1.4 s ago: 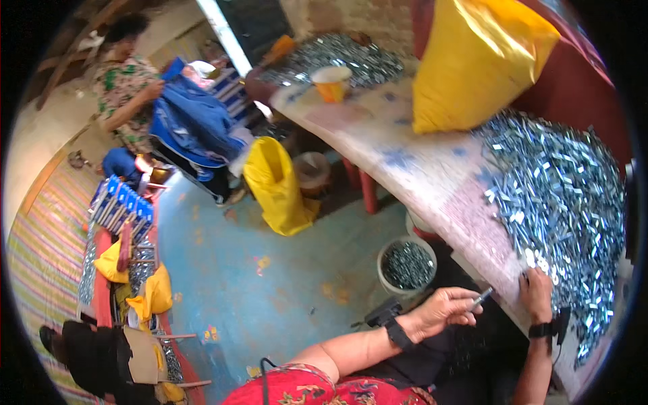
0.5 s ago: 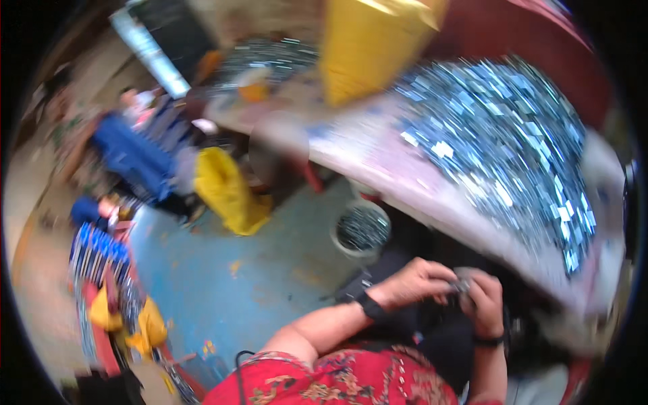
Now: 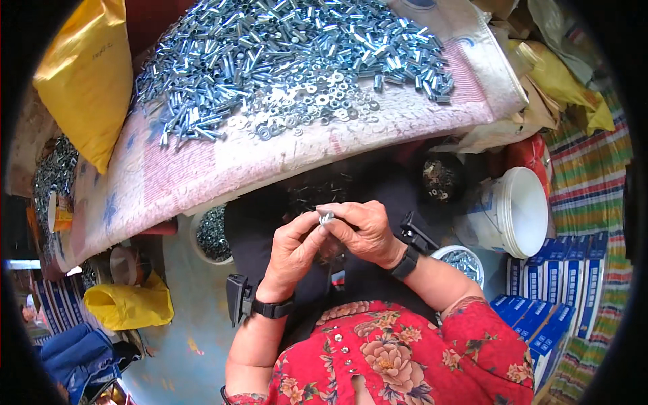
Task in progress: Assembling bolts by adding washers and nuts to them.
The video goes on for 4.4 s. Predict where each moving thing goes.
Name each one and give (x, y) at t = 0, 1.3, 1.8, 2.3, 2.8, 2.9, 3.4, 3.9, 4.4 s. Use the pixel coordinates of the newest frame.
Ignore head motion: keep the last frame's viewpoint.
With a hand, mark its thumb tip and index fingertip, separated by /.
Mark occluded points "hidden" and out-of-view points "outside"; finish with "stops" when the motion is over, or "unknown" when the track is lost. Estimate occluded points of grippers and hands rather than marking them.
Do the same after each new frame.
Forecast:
steel bolt with sleeve: (325, 219) (303, 219) (339, 236) (299, 227) (324, 254) hidden hidden hidden hidden
steel bolt: hidden hidden hidden hidden hidden hidden (165, 129) (196, 172) (304, 232)
flat steel washer: (327, 218) (302, 221) (336, 239) hidden hidden hidden hidden hidden hidden
steel hex nut: hidden (308, 211) (345, 234) (299, 227) hidden hidden hidden hidden hidden
left hand: (327, 230)/(334, 219) (300, 230)/(310, 218) (332, 250)/(335, 234) (299, 236)/(311, 232) (248, 170)/(242, 161) (192, 137)/(186, 129) (169, 131)/(162, 134) (191, 153)/(199, 158) (292, 237)/(307, 231)
right hand: (327, 222)/(324, 210) (317, 214)/(304, 212) (328, 192)/(338, 199) (303, 231)/(285, 218) (343, 197)/(353, 196) (339, 212)/(346, 209) (329, 223)/(334, 220) (320, 229)/(320, 225) (313, 220)/(312, 212)

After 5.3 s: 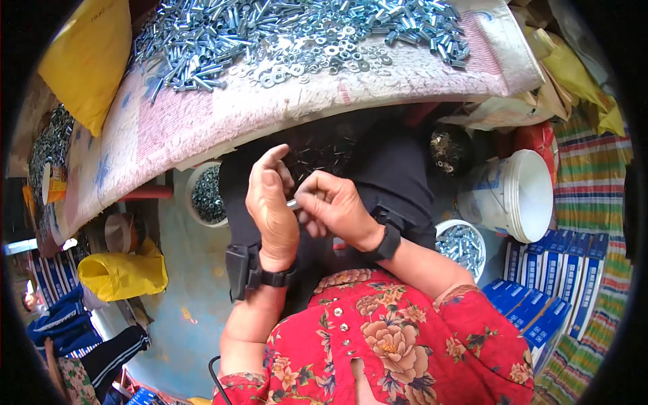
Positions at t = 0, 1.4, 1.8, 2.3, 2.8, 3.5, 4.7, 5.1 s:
steel bolt: (293, 204) (307, 177) (318, 176) (327, 174) (312, 159) (310, 157) (331, 185) (328, 200)
metal sleeve: (296, 204) (307, 188) (317, 187) hidden hidden hidden hidden hidden
flat steel washer: hidden hidden hidden (330, 170) (308, 162) (310, 160) (331, 185) (330, 189)
steel hex nut: hidden hidden hidden hidden hidden hidden (339, 179) (332, 196)
left hand: (266, 168)/(285, 153) (301, 184)/(315, 177) (310, 181)/(324, 178) (325, 180)/(334, 170) (312, 174)/(320, 161) (304, 170)/(316, 163) (324, 194)/(334, 180) (321, 207)/(333, 204)
right hand: (298, 197)/(303, 202) (392, 41)/(394, 44) (384, 71)/(393, 72) (332, 160)/(326, 160) (314, 151)/(312, 147) (363, 57)/(360, 29) (338, 190)/(335, 173) (336, 204)/(333, 194)

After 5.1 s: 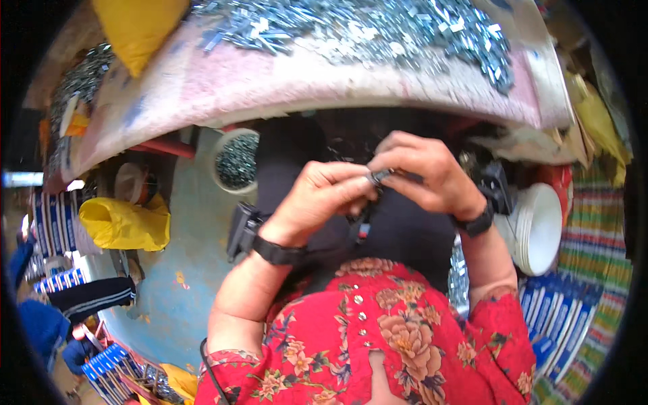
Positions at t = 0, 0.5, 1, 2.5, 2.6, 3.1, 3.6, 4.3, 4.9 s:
steel bolt: (376, 178) (368, 177) (377, 187) (382, 170) (351, 132) (368, 175) hidden hidden hidden
steel bolt: hidden hidden hidden hidden hidden hidden hidden (318, 142) (382, 149)
metal sleeve: hidden (361, 180) hidden hidden (350, 139) hidden hidden hidden hidden
flat steel washer: (378, 170) (375, 175) (378, 189) hidden (353, 129) hidden hidden hidden hidden
steel hex nut: (383, 174) (386, 169) (381, 185) (384, 169) (354, 122) hidden hidden hidden hidden
left hand: (367, 184)/(377, 185) (366, 188)/(371, 177) (370, 195)/(383, 190) (373, 181)/(379, 168) (347, 146)/(353, 136) (367, 183)/(364, 172) (208, 50)/(209, 52) (310, 151)/(317, 151) (369, 160)/(376, 158)
right hand: (385, 183)/(384, 172) (392, 178)/(388, 159) (395, 190)/(395, 181) (412, 163)/(379, 118) (368, 281)/(338, 219) (373, 168)/(385, 172) (389, 165)/(398, 169) (444, 55)/(455, 58) (419, 145)/(413, 130)

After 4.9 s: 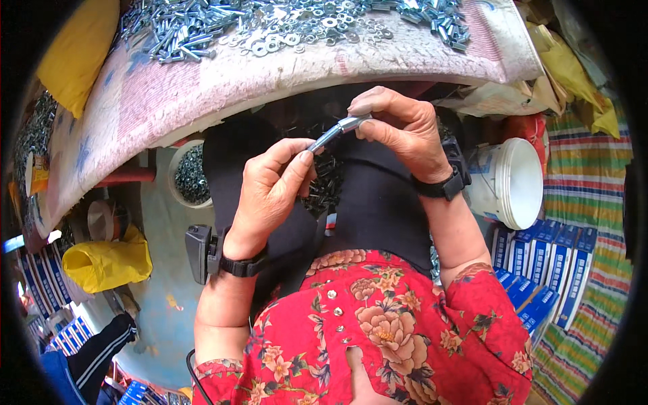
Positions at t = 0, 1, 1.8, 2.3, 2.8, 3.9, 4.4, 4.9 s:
steel bolt: (324, 140) (321, 158) (327, 156) (321, 152) (312, 140) (288, 128) (289, 132) (294, 127)
metal sleeve: (353, 123) (330, 154) (321, 159) (314, 157) (307, 146) hidden hidden hidden
flat steel washer: hidden hidden hidden hidden (346, 105) (288, 130) (289, 135) (294, 129)
left hand: (310, 156)/(319, 151) (308, 172)/(318, 162) (311, 168)/(322, 154) (304, 162)/(315, 155) (295, 151)/(310, 145) (282, 138)/(297, 131) (282, 142)/(299, 138) (286, 137)/(303, 133)
right hand: (364, 129)/(354, 113) (352, 148)/(339, 139) (365, 83)/(362, 72) (378, 42)/(381, 35) (352, 97)/(344, 93) (312, 107)/(312, 92) (373, 34)/(371, 27) (335, 51)/(336, 41)

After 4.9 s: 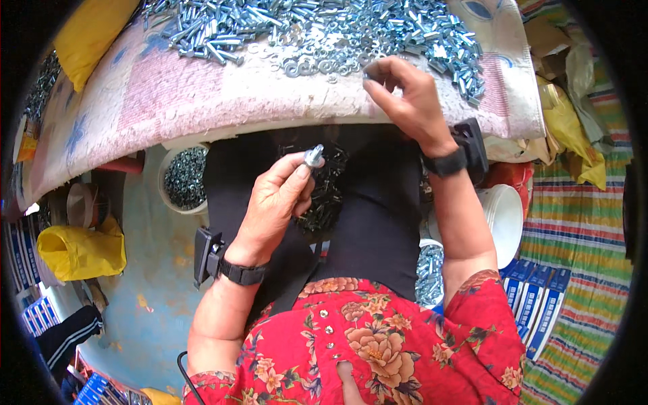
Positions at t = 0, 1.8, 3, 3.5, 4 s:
steel bolt: (314, 157) (319, 142) hidden hidden hidden
steel bolt: hidden hidden hidden (295, 164) (336, 176)
metal sleeve: hidden hidden hidden (440, 68) (363, 161)
flat steel washer: (314, 159) (319, 142) hidden hidden hidden
left hand: (306, 167)/(321, 164) (312, 160)/(326, 159) (194, 57)/(207, 46) (294, 173)/(304, 165) (328, 186)/(334, 170)
right hand: (366, 88)/(369, 77) (346, 321)/(308, 262) (445, 112)/(448, 109) (434, 72)/(438, 68) (374, 166)/(373, 141)

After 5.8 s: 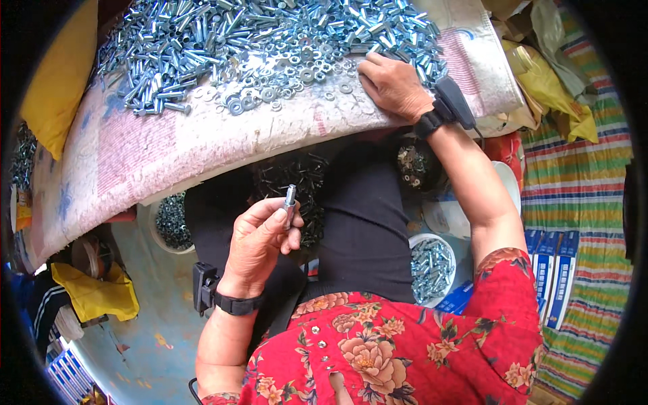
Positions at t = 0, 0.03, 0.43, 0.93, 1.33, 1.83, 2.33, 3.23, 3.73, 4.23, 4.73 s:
steel bolt: (290, 200) (291, 201) (300, 188) (302, 182) (285, 168) (275, 166) (296, 182) (275, 172) (300, 209) hidden hidden
metal sleeve: (288, 211) (289, 211) (299, 201) (300, 187) hidden hidden hidden hidden hidden hidden hidden
flat steel washer: hidden hidden (372, 55) (306, 170) (284, 171) (275, 169) (296, 182) (276, 175) hidden hidden hidden
steel hex nut: hidden hidden hidden hidden hidden hidden (300, 172) (276, 165) (305, 203) hidden hidden
left hand: (281, 210)/(293, 205) (281, 211)/(294, 205) (292, 199)/(304, 192) (301, 195)/(301, 178) (281, 187)/(286, 170) (271, 186)/(278, 170) (292, 197)/(297, 185) (271, 194)/(279, 182) (296, 225)/(300, 217) (184, 103)/(165, 110) (166, 124)/(160, 119)
right hand: (363, 77)/(366, 73) (362, 76)/(365, 72) (370, 54)/(371, 57) (307, 158)/(295, 163) (328, 112)/(318, 107) (329, 76)/(336, 69) (313, 176)/(301, 161) (303, 358)/(245, 289) (304, 215)/(307, 202) (345, 179)/(353, 178) (403, 68)/(414, 66)

